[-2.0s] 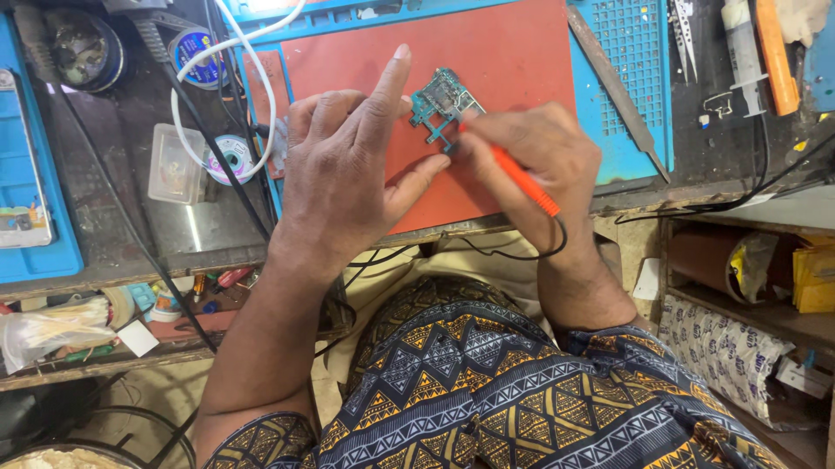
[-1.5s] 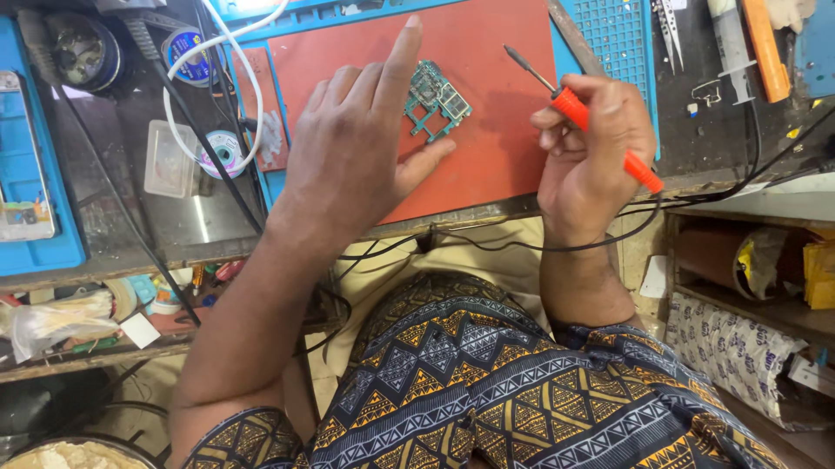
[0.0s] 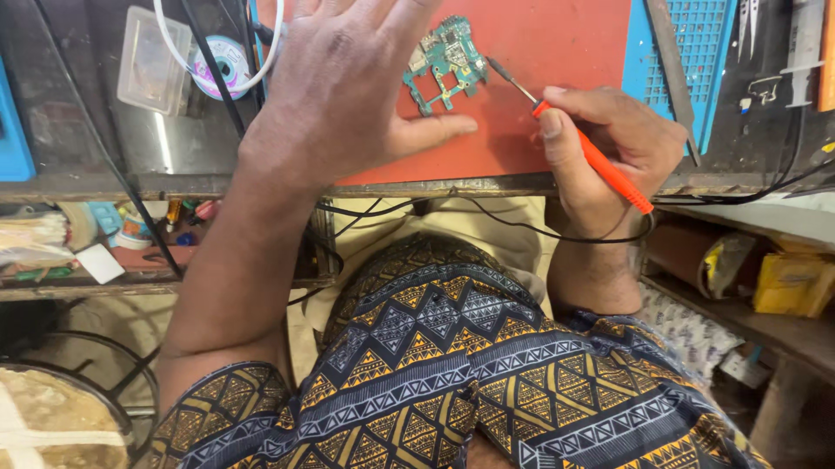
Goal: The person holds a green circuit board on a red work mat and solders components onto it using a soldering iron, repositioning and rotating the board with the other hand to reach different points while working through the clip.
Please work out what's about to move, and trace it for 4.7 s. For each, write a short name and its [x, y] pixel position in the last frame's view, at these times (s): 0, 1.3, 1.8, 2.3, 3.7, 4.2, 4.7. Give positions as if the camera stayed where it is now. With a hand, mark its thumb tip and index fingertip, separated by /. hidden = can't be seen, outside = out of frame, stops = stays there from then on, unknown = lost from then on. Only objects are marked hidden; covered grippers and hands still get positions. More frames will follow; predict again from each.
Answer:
green circuit board: [444, 63] [451, 33] [596, 41] [726, 20] [450, 73] [465, 83] [455, 82]
orange-handled soldering iron: [571, 137] [480, 6] [636, 25] [762, 38] [579, 138] [626, 152] [782, 103]
right hand: [553, 116]/[558, 100] [436, 59]/[455, 1] [564, 60]/[619, 10] [689, 48]/[762, 5] [561, 109]/[561, 93] [606, 136]/[608, 111] [764, 87]/[798, 85]

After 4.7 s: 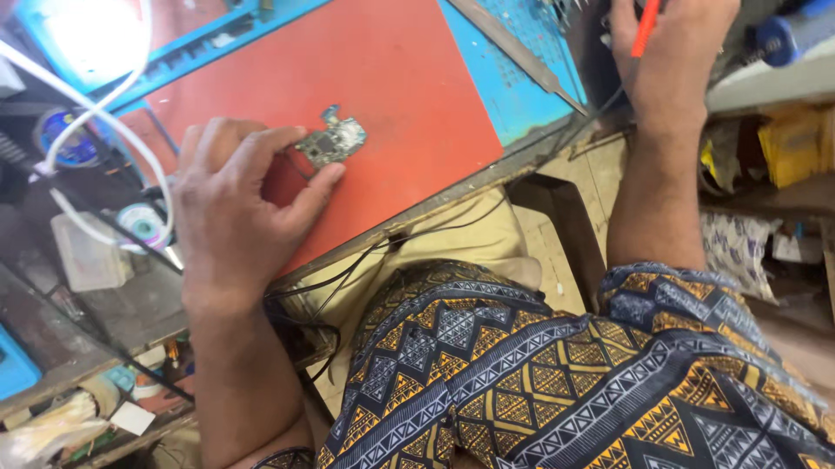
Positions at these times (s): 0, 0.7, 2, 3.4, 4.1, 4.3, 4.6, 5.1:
orange-handled soldering iron: [651, 10] [541, 75] [551, 59] [452, 183] [444, 182] stops
clear flux syringe: hidden [441, 113] [451, 103] outside stops
left hand: [332, 171]/[292, 145] [335, 178]/[300, 145] [330, 178]/[301, 143] [305, 156]/[296, 120] stops
right hand: [628, 4]/outside [513, 95]/[532, 73] [522, 80]/[546, 69] [424, 175]/[415, 161] [421, 173]/[414, 161] stops

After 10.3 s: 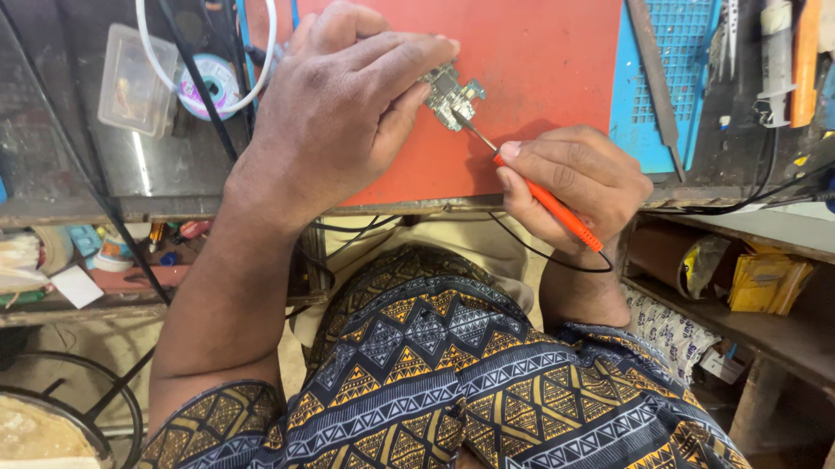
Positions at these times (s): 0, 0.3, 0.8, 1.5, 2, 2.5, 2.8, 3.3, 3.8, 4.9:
orange-handled soldering iron: [528, 182] [532, 182] [523, 191] [529, 180] [526, 181] [531, 184] [524, 192] [530, 187] [555, 177] [534, 176]
left hand: [418, 91]/[437, 53] [417, 90]/[438, 52] [417, 91]/[439, 52] [417, 91]/[440, 50] [418, 93]/[441, 52] [418, 92]/[438, 63] [417, 92]/[438, 63] [418, 94]/[436, 63] [406, 105]/[462, 22] [430, 145]/[439, 41]
right hand: [505, 162]/[512, 149] [504, 165]/[512, 150] [502, 165]/[510, 150] [503, 163]/[510, 151] [504, 161]/[512, 146] [504, 172]/[511, 155] [506, 172]/[509, 156] [508, 171]/[515, 157] [536, 164]/[544, 146] [504, 152]/[512, 137]

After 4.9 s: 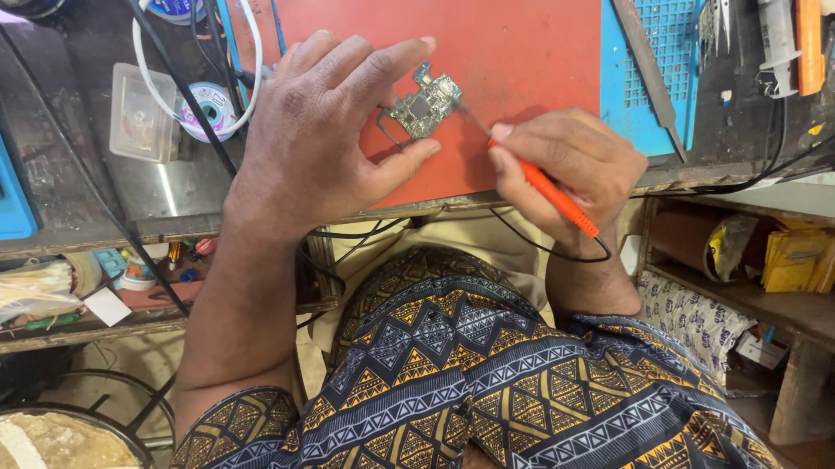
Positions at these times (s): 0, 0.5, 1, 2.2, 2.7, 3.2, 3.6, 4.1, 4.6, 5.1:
orange-handled soldering iron: [527, 169] [526, 168] [526, 169] [521, 162] [506, 171] [515, 161] [517, 159] [507, 166] stops
right hand: [496, 149]/[502, 133] [497, 149]/[502, 133] [500, 152]/[507, 139] [490, 146]/[495, 129] [480, 148]/[487, 129] [481, 145]/[487, 127] [483, 143]/[487, 126] [481, 144]/[486, 131] stops

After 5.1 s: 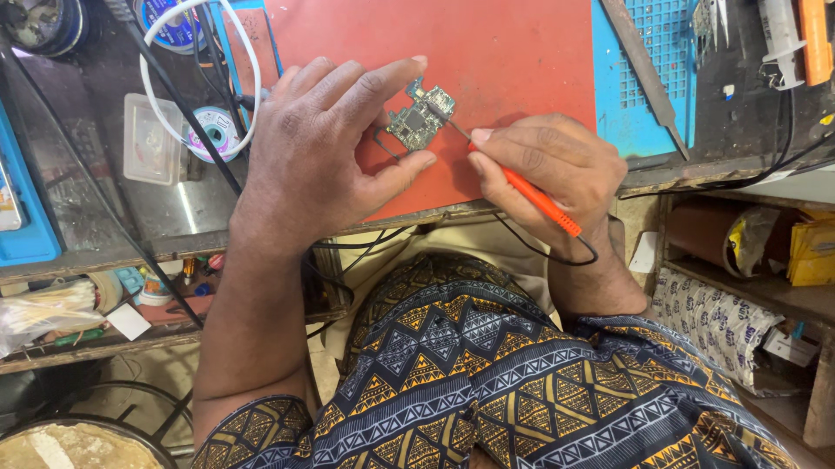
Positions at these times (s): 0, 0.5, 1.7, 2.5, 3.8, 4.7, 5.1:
orange-handled soldering iron: [506, 171] [512, 170] [513, 167] [534, 149] [525, 170] [517, 172] [517, 172]
left hand: [430, 160]/[410, 68] [429, 158]/[413, 66] [430, 151]/[417, 53] [430, 155]/[416, 59] stops
right hand: [477, 154]/[482, 141] [482, 150]/[487, 136] [487, 150]/[495, 131] [507, 130]/[516, 116] [493, 154]/[501, 135] stops

